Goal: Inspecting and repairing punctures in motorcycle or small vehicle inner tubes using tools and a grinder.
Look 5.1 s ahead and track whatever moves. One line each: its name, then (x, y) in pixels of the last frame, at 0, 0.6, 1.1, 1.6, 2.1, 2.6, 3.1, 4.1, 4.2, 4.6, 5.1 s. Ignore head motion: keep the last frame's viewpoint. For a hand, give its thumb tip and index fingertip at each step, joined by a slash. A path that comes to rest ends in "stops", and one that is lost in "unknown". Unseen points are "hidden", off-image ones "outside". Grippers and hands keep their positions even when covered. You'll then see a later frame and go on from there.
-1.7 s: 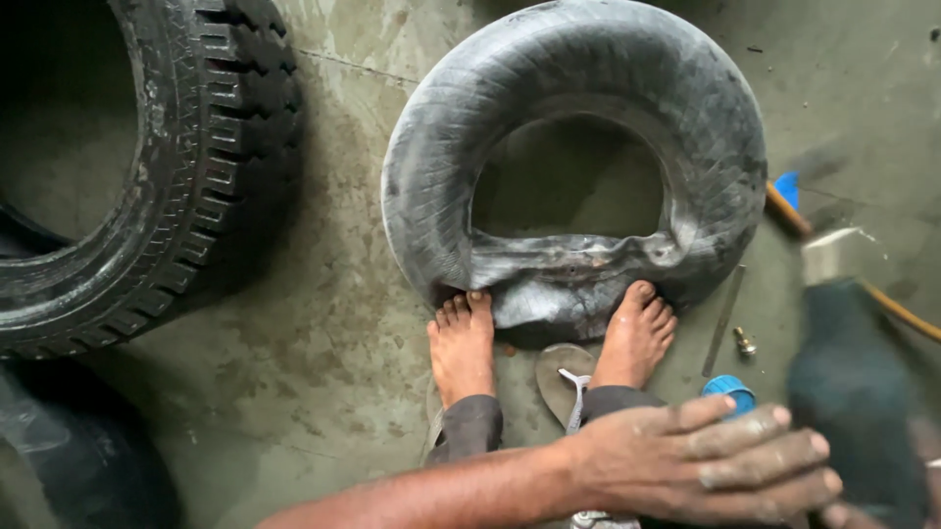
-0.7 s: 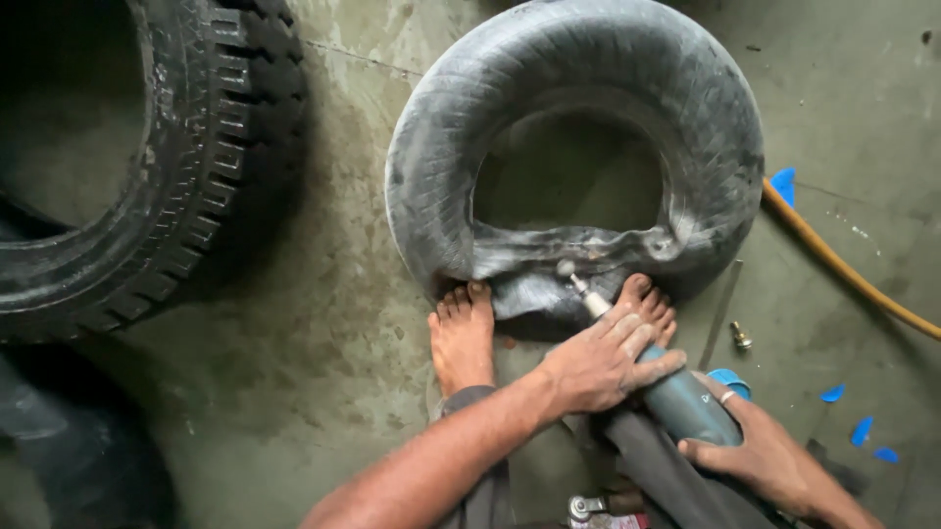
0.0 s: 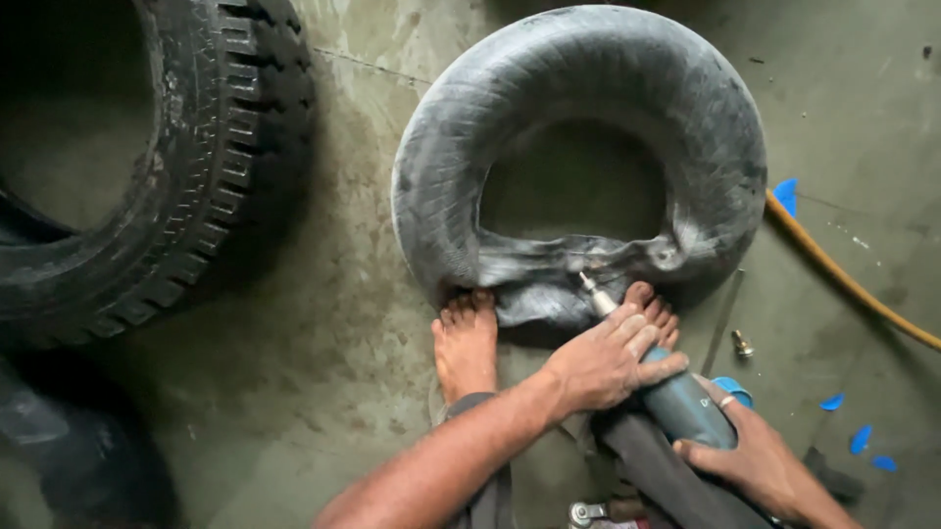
left hand: (641, 380)/(683, 362) (637, 375)/(675, 362) (622, 377)/(668, 351) (623, 374)/(664, 353) (646, 386)/(694, 367) (649, 381)/(697, 363) (627, 369)/(673, 348) (625, 375)/(669, 353) (623, 376)/(672, 347) (629, 380)/(670, 360) (624, 380)/(670, 356)
right hand: (675, 446)/(696, 380) (677, 454)/(691, 379) (666, 436)/(681, 366) (656, 433)/(676, 364) (682, 447)/(715, 390) (686, 437)/(713, 387) (660, 419)/(693, 369) (659, 423)/(683, 365) (664, 425)/(696, 368) (669, 442)/(685, 377) (664, 439)/(687, 378)

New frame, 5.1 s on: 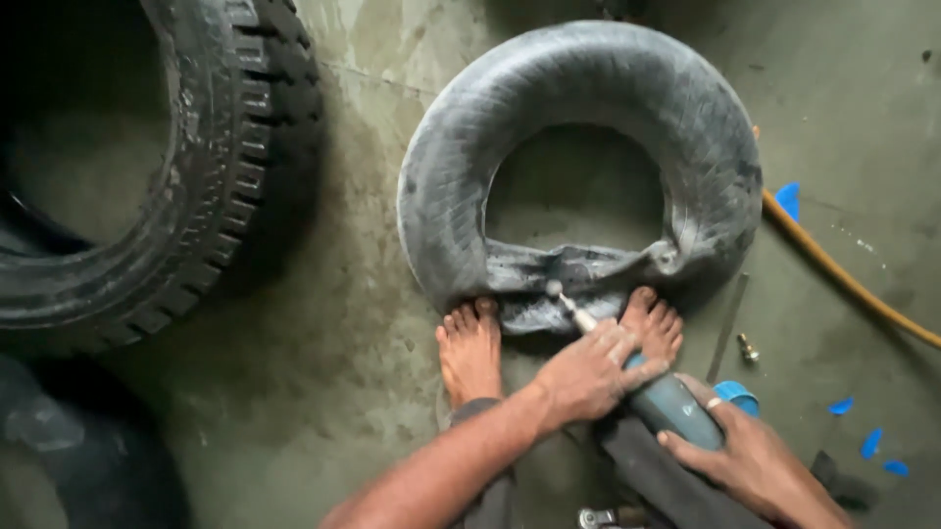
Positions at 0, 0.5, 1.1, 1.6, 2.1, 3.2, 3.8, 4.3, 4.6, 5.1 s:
teal electric die grinder: (657, 395) (674, 406) (670, 400) (663, 393) (664, 392) (673, 403) (677, 400) (674, 397) (669, 397) (651, 385)
left hand: (620, 379)/(665, 355) (638, 384)/(676, 367) (637, 383)/(674, 368) (638, 379)/(674, 358) (634, 382)/(671, 363) (638, 378)/(680, 363) (645, 387)/(687, 370) (645, 374)/(685, 360) (643, 374)/(680, 359) (617, 367)/(662, 344)
right hand: (660, 437)/(682, 376) (676, 452)/(704, 395) (668, 443)/(700, 386) (667, 437)/(698, 380) (666, 435)/(696, 380) (674, 447)/(700, 382) (683, 446)/(718, 396) (674, 442)/(708, 387) (669, 440)/(702, 384) (649, 428)/(675, 361)

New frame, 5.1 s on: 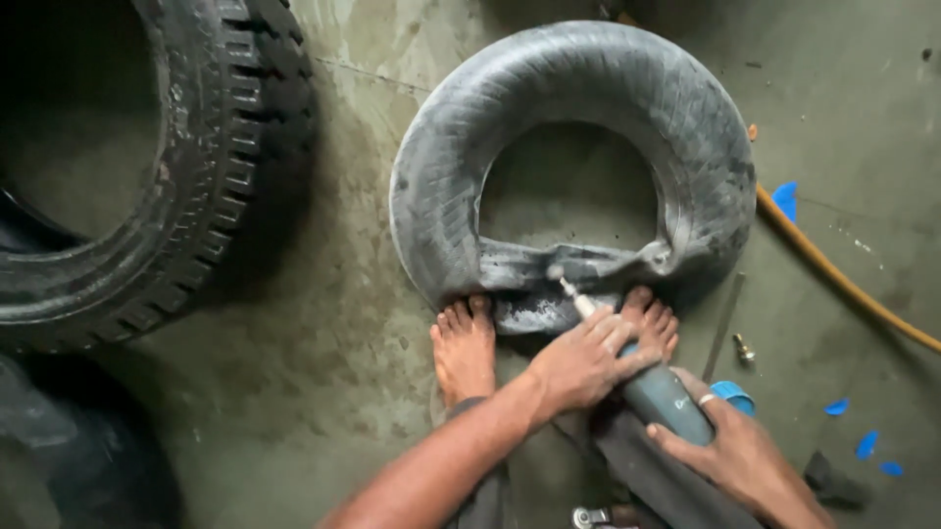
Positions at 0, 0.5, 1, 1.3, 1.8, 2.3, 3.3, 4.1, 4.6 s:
teal electric die grinder: (651, 388) (653, 392) (676, 414) (683, 414) (663, 404) (668, 408) (663, 403) (658, 394) (659, 392)
left hand: (617, 369)/(663, 347) (615, 378)/(661, 347) (637, 400)/(676, 375) (652, 392)/(687, 372) (630, 379)/(666, 359) (638, 386)/(672, 366) (628, 381)/(664, 361) stops
right hand: (649, 431)/(675, 363) (653, 435)/(678, 372) (686, 462)/(708, 398) (693, 462)/(716, 395) (669, 451)/(696, 390) (672, 454)/(700, 394) (666, 448)/(692, 388) (662, 439)/(687, 378) (661, 437)/(690, 377)

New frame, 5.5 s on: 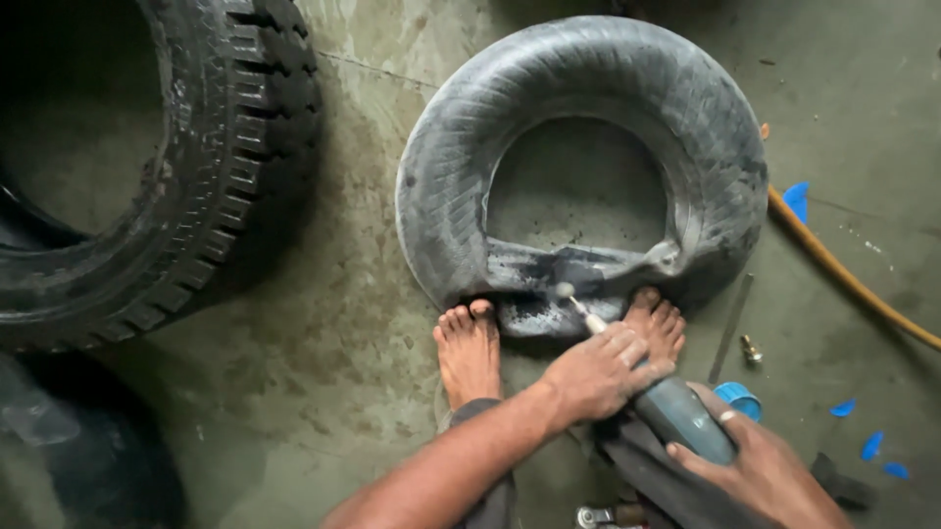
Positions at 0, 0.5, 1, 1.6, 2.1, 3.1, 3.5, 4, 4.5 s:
teal electric die grinder: (668, 401) (682, 404) (668, 397) (657, 396) (653, 386) (656, 391) (654, 386) (670, 394) (676, 396)
left hand: (630, 388)/(669, 359) (653, 385)/(688, 365) (636, 374)/(674, 351) (620, 380)/(654, 354) (620, 376)/(650, 351) (623, 381)/(651, 355) (621, 369)/(652, 347) (645, 371)/(675, 344) (649, 377)/(680, 341)
right hand: (675, 452)/(704, 394) (686, 450)/(713, 395) (667, 441)/(696, 381) (659, 445)/(682, 376) (657, 432)/(685, 368) (661, 442)/(684, 372) (657, 439)/(683, 368) (673, 443)/(704, 381) (681, 449)/(712, 386)

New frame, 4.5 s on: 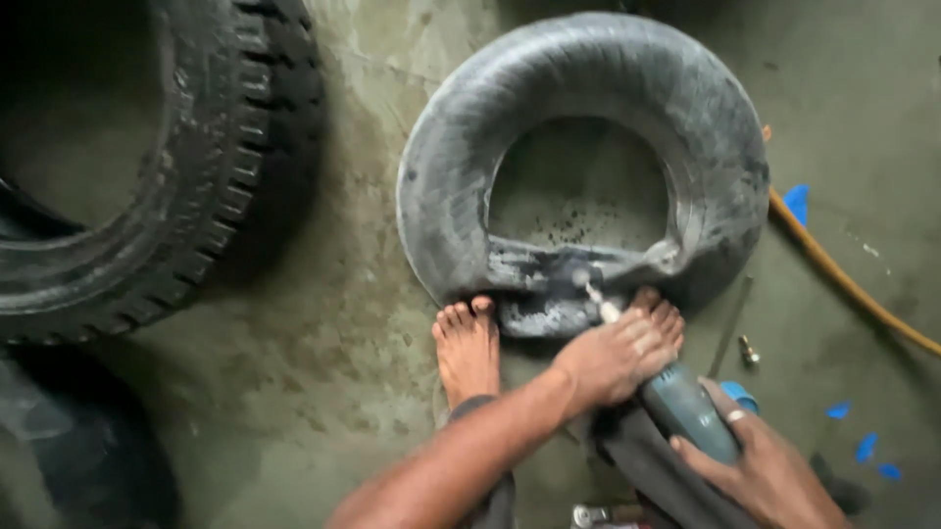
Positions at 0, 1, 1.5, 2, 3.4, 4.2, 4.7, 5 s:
teal electric die grinder: (672, 392) (679, 402) (658, 389) (671, 396) (669, 379) (663, 392) (664, 385) (658, 378)
left hand: (646, 373)/(676, 338) (653, 383)/(672, 366) (625, 374)/(646, 350) (646, 374)/(667, 352) (649, 354)/(678, 330) (626, 375)/(644, 351) (639, 363)/(670, 331) (637, 358)/(654, 341)
right hand: (677, 445)/(708, 382) (688, 454)/(712, 385) (663, 444)/(689, 376) (677, 451)/(707, 388) (673, 433)/(707, 372) (671, 449)/(692, 376) (670, 437)/(706, 378) (663, 428)/(697, 367)

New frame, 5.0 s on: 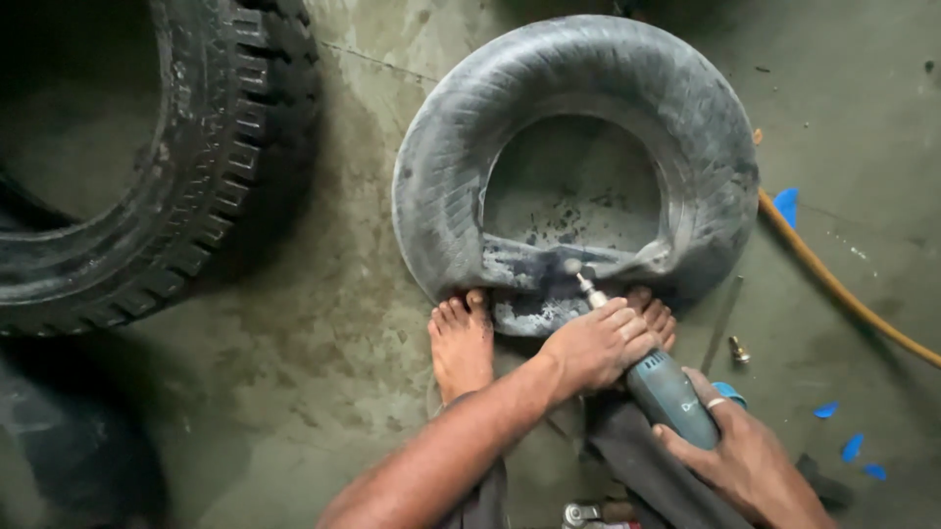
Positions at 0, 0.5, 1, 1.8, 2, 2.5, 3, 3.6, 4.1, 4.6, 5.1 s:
teal electric die grinder: (656, 379) (649, 386) (660, 385) (662, 387) (661, 399) (646, 383) (662, 394) (667, 394) (671, 405) (660, 393) (650, 379)
left hand: (635, 359)/(652, 343) (617, 370)/(629, 352) (636, 368)/(657, 345) (632, 372)/(666, 335) (627, 378)/(658, 349) (618, 370)/(633, 348) (631, 379)/(646, 359) (639, 374)/(670, 339) (642, 386)/(656, 365) (635, 370)/(651, 352) (621, 367)/(637, 345)
right hand: (660, 429)/(694, 369) (655, 440)/(676, 370) (665, 441)/(694, 379) (667, 439)/(697, 373) (673, 456)/(696, 382) (651, 441)/(683, 375) (670, 449)/(691, 377) (673, 447)/(703, 387) (691, 464)/(708, 390) (668, 453)/(690, 382) (653, 432)/(680, 364)

